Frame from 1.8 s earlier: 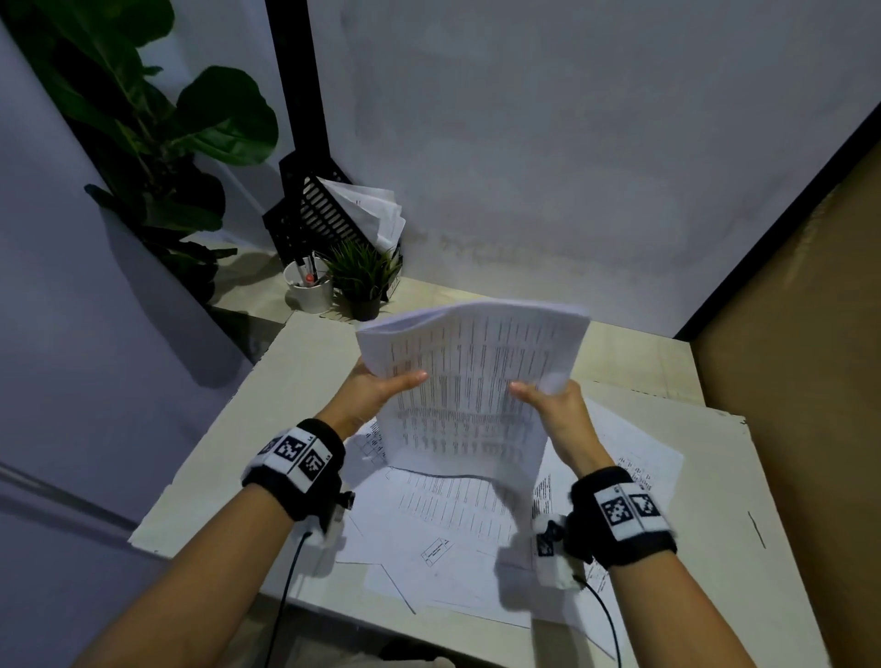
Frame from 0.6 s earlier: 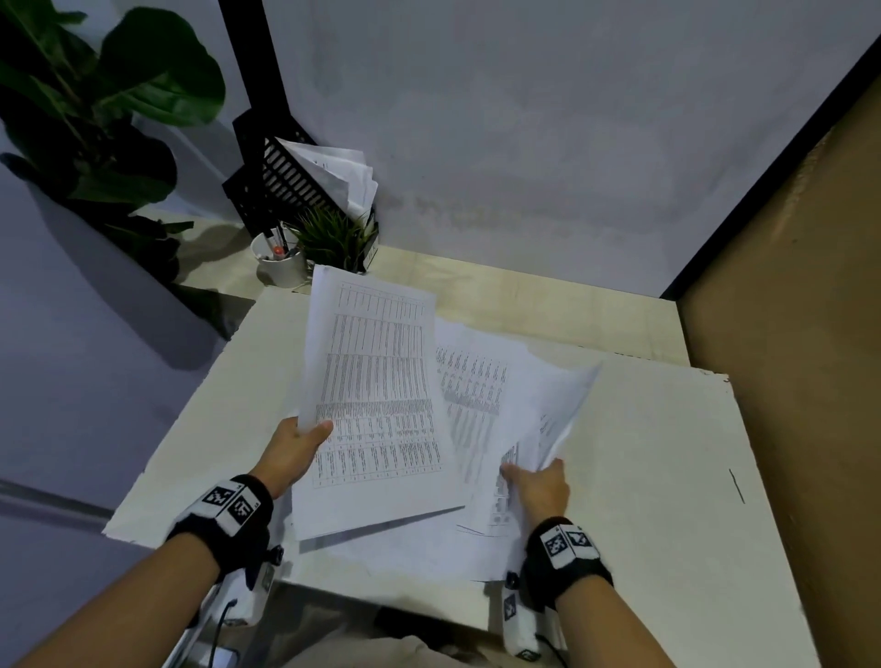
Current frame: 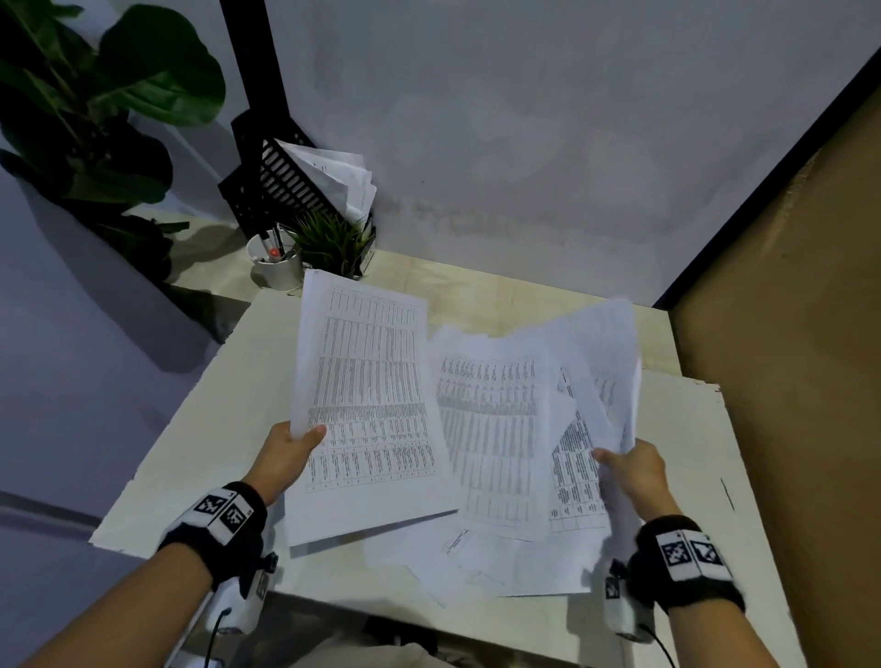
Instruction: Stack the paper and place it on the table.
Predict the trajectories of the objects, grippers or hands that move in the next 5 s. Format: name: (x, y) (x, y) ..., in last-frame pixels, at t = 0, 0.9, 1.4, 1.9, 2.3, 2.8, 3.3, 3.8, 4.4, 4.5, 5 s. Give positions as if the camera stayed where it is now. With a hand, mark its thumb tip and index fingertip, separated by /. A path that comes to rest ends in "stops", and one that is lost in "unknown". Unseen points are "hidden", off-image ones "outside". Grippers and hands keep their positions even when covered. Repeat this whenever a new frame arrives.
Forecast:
stack of printed paper: (369, 406) (433, 386) (372, 488) (488, 386) (488, 386) (473, 392) (474, 403) (471, 402) (460, 393) (463, 394) (461, 342)
bunch of loose printed sheets: (578, 420) (706, 345) (507, 384) hidden hidden hidden hidden hidden hidden hidden hidden
left hand: (323, 425)/(330, 420) (379, 399)/(386, 397) (395, 344)/(426, 377) (442, 371)/(444, 348) (429, 364)/(426, 326) (437, 374)/(422, 344) (426, 351)/(427, 331) (393, 297)/(414, 290) (408, 362)/(406, 336) (411, 365)/(402, 333) (391, 287)/(390, 277)
right hand: (598, 451)/(615, 449) (768, 381)/(764, 374) (555, 402)/(564, 376) (527, 398)/(546, 373) (543, 382)/(561, 346) (511, 400)/(524, 385) (567, 337)/(560, 323) (596, 326)/(584, 317) (521, 374)/(533, 353) (518, 372)/(532, 351) (524, 325)/(535, 320)

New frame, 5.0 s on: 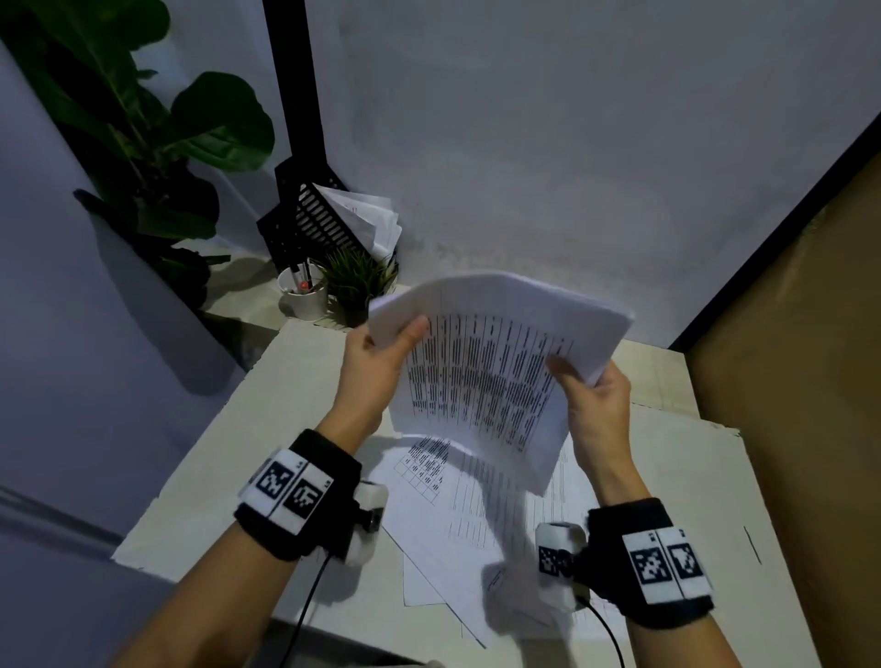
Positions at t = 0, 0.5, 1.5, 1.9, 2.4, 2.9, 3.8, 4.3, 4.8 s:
stack of printed paper: (485, 375) (472, 399) (468, 416) (449, 398) (334, 448) (321, 447) (465, 415) (544, 293) (544, 288)
bunch of loose printed sheets: (471, 516) (471, 516) (471, 516) (471, 516) (483, 455) (475, 450) (495, 393) hidden hidden
left hand: (421, 321)/(422, 312) (424, 340)/(425, 332) (425, 408)/(424, 393) (394, 415)/(383, 440) (284, 464)/(289, 473) (265, 465)/(273, 469) (381, 431)/(385, 445) (436, 346)/(422, 342) (469, 327)/(456, 311)
right hand: (545, 361)/(556, 356) (524, 380)/(532, 372) (499, 438)/(500, 421) (517, 399)/(518, 391) (491, 520)/(561, 502) (499, 515)/(534, 515) (549, 463)/(545, 445) (594, 364)/(608, 336) (559, 380)/(577, 352)

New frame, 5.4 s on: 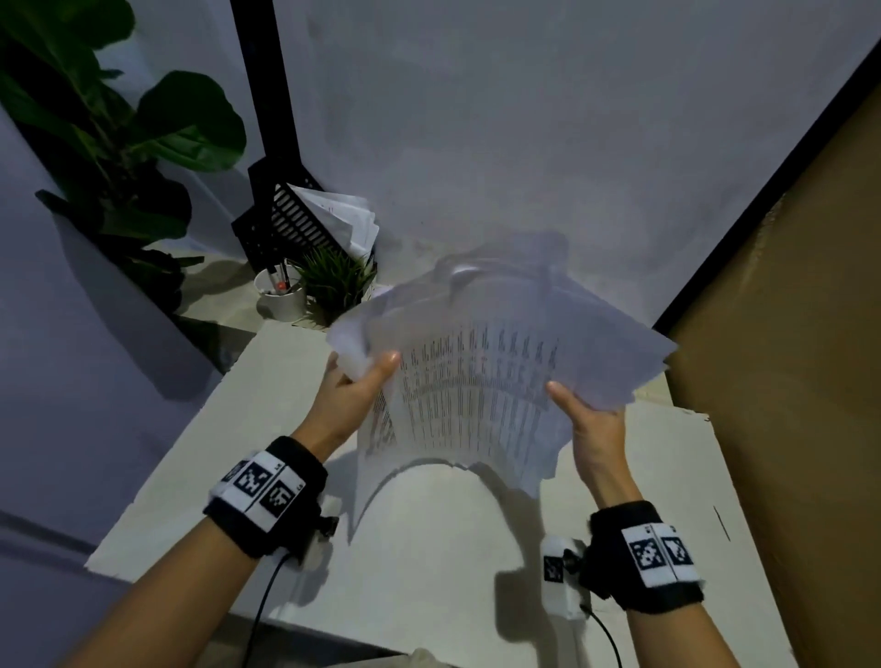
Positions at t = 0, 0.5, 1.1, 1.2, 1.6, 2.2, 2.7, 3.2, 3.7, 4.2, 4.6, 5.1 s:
stack of printed paper: (479, 379) (460, 421) (468, 411) (458, 403) (448, 414) (444, 424) (448, 420) (444, 426) (438, 426) (500, 442) (497, 437) (460, 434)
left hand: (407, 359)/(404, 345) (413, 407)/(412, 371) (420, 396)/(412, 367) (412, 375)/(401, 360) (403, 384)/(396, 349) (381, 342)/(399, 328) (403, 368)/(383, 358) (397, 383)/(404, 372) (408, 398)/(404, 386) (376, 393)/(379, 358) (407, 382)/(396, 377) (389, 425)/(381, 418)
right hand: (543, 386)/(562, 360) (511, 419)/(521, 384) (504, 416)/(507, 393) (500, 409)/(508, 388) (494, 395)/(509, 372) (536, 345)/(523, 351) (500, 381)/(511, 366) (501, 368)/(522, 322) (442, 370)/(437, 364) (604, 402)/(607, 422) (595, 427)/(595, 428) (538, 455)/(544, 449)

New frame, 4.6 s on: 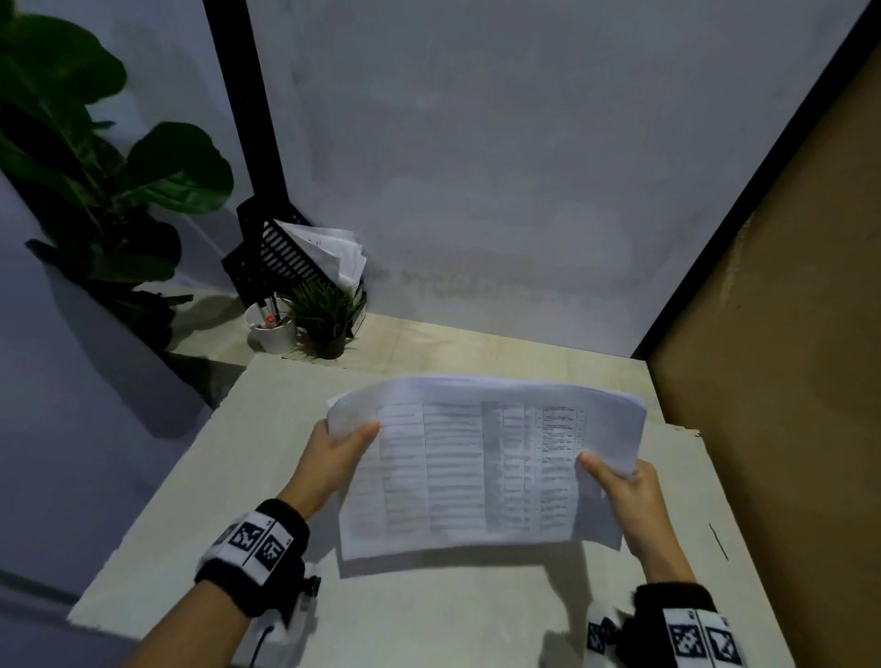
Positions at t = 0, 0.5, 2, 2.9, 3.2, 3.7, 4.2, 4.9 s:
stack of printed paper: (482, 466) (447, 463) (431, 449) (431, 463) (425, 463) (423, 468) (435, 464) (433, 454)
left hand: (390, 415)/(380, 409) (374, 458)/(367, 451) (394, 408)/(385, 387) (379, 440)/(376, 425) (377, 426)/(385, 412) (389, 405)/(393, 404) (384, 402)/(391, 401) (385, 428)/(374, 416)
right hand: (579, 451)/(579, 452) (527, 481)/(532, 475) (512, 389)/(519, 386) (471, 466)/(481, 446) (488, 437)/(496, 417) (413, 400)/(435, 399) (508, 405)/(506, 408) (499, 439)/(494, 425)

